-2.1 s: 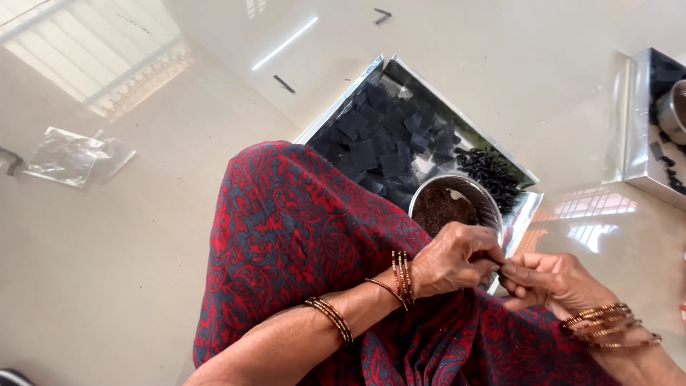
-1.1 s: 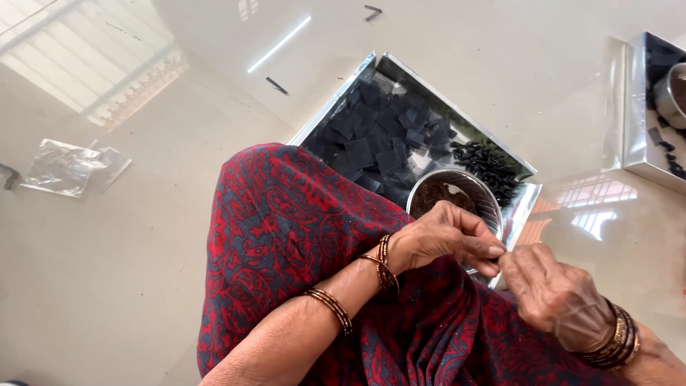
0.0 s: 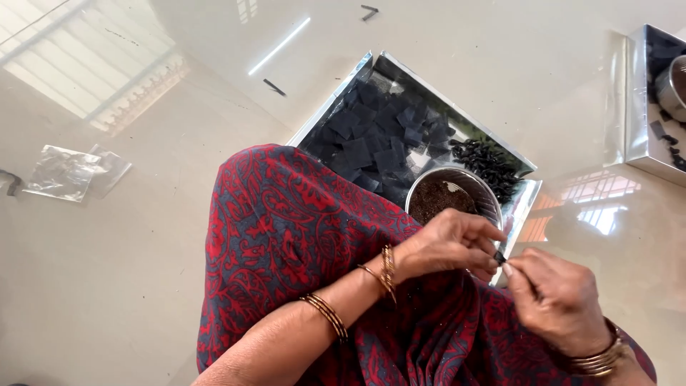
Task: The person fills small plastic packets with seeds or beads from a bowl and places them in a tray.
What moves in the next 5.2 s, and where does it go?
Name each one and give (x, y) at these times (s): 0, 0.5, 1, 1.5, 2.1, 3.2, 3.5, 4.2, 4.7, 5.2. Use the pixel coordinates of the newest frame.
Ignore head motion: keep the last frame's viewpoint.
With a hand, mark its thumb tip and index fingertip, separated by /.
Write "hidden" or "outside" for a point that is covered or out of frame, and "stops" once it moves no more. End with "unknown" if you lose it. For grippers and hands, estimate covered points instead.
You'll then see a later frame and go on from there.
small twisted black mesh packet: (501, 258) (502, 264) (503, 279) (495, 284) (497, 295) (469, 295) (468, 293) (473, 263) (486, 276) (496, 265)
left hand: (492, 263)/(507, 246) (490, 268)/(499, 264) (492, 278)/(503, 276) (485, 276)/(493, 274) (492, 299)/(502, 296) (466, 295)/(468, 293) (461, 295)/(465, 292) (473, 263)/(472, 257) (482, 277)/(492, 275) (482, 264)/(484, 267)
right hand: (508, 272)/(506, 271) (507, 273)/(506, 269) (510, 277)/(503, 280) (506, 300)/(503, 281) (505, 295)/(493, 305) (486, 328)/(480, 296) (475, 321)/(473, 299) (479, 268)/(474, 277) (484, 279)/(481, 286) (495, 276)/(494, 269)

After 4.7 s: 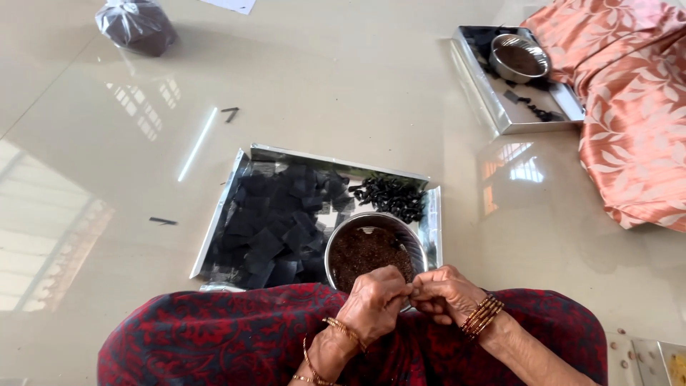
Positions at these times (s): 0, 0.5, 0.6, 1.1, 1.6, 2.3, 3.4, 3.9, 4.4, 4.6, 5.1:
small twisted black mesh packet: (413, 288) (412, 277) (401, 282) (408, 286) (410, 281) (415, 217) hidden hidden hidden hidden hidden
left hand: (405, 295)/(412, 289) (400, 283)/(403, 285) (398, 283)/(401, 286) (404, 292)/(407, 288) (400, 282)/(406, 278) (377, 266)/(377, 258) (290, 250)/(289, 245) (285, 243)/(286, 243) (358, 263)/(357, 251) (369, 277)/(364, 254) (365, 268)/(367, 262)
right hand: (417, 290)/(418, 297) (415, 288)/(413, 281) (418, 296)/(406, 273) (429, 302)/(415, 281) (419, 277)/(418, 287) (435, 222)/(430, 219) (444, 264)/(449, 263) (440, 268)/(445, 267) (413, 270)/(394, 271) (399, 275)/(392, 266) (398, 270)/(397, 269)

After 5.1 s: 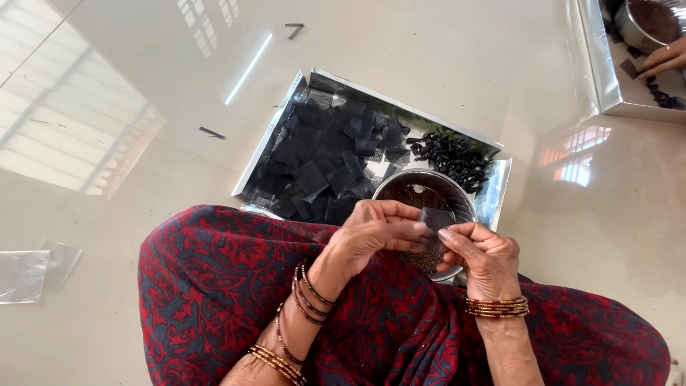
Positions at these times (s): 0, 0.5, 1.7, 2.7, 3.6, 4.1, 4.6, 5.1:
black mesh square wrapper: (435, 225) (427, 228) (405, 218) (408, 217) (404, 216) (402, 220) (398, 228) (412, 228)
left hand: (415, 223)/(417, 217) (420, 231)/(408, 224) (396, 215)/(398, 208) (388, 223)/(395, 202) (395, 216)/(394, 212) (390, 221)/(394, 211) (396, 229)/(405, 222) (395, 227)/(407, 218)
right hand: (447, 233)/(446, 231) (436, 233)/(434, 234) (420, 235)/(429, 237) (420, 223)/(418, 219) (411, 238)/(420, 227) (425, 223)/(425, 225) (408, 227)/(405, 220) (436, 235)/(427, 230)

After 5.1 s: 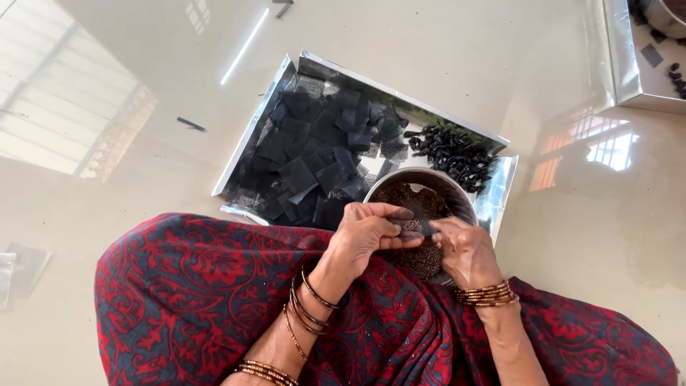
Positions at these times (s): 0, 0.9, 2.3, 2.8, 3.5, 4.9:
left hand: (397, 226)/(410, 217) (393, 226)/(406, 217) (398, 230)/(406, 223) (397, 233)/(404, 232) (393, 227)/(399, 221) (403, 225)/(406, 224)
right hand: (439, 234)/(430, 229) (434, 225)/(431, 227) (418, 228)/(417, 229) (417, 227)/(416, 228) (424, 231)/(422, 230) (431, 233)/(425, 224)

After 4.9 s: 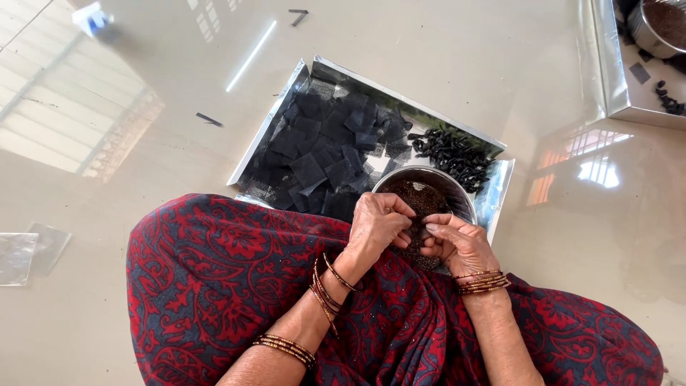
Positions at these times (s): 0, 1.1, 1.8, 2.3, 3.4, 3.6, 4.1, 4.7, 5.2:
black mesh square wrapper: (418, 228) (413, 231) (415, 236) (418, 235) (419, 242) (422, 247) (424, 256) (429, 263) (441, 261)
left hand: (409, 218)/(411, 217) (409, 216)/(412, 221) (409, 238)/(412, 230) (405, 227)/(411, 217) (416, 236)/(418, 235) (421, 240)/(420, 239) (422, 253)/(422, 251) (427, 255)/(421, 257) (433, 263)/(436, 256)
right hand: (434, 227)/(429, 220) (418, 240)/(414, 229) (424, 239)/(420, 230) (420, 243)/(421, 233) (422, 247)/(419, 239) (428, 248)/(424, 242) (430, 255)/(426, 252) (434, 267)/(429, 260) (455, 282)/(445, 257)

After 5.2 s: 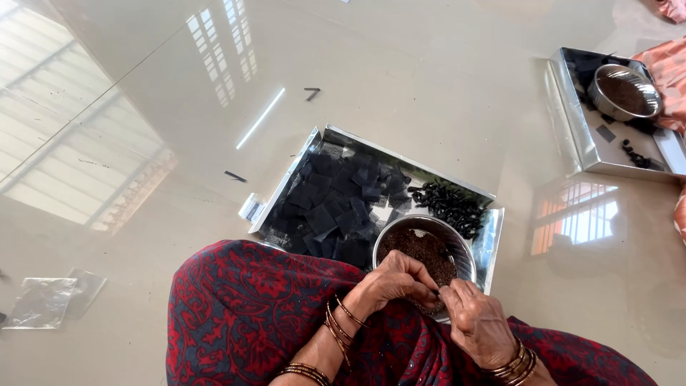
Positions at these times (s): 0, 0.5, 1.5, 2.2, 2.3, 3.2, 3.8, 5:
black mesh square wrapper: (438, 294) (457, 314) hidden (439, 297) (440, 301) (471, 313) (452, 309) (467, 323)
left hand: (431, 295)/(434, 290) (449, 319)/(447, 315) (438, 323)/(446, 317) (436, 296)/(435, 295) (434, 303)/(434, 301) (456, 336)/(456, 323) (446, 307)/(444, 310) (453, 336)/(462, 331)
right hand: (453, 314)/(441, 290) (464, 311)/(463, 318) (455, 318)/(452, 321) (455, 313)/(446, 282) (458, 323)/(447, 290) (475, 306)/(475, 319) (472, 336)/(458, 299) (478, 321)/(470, 332)

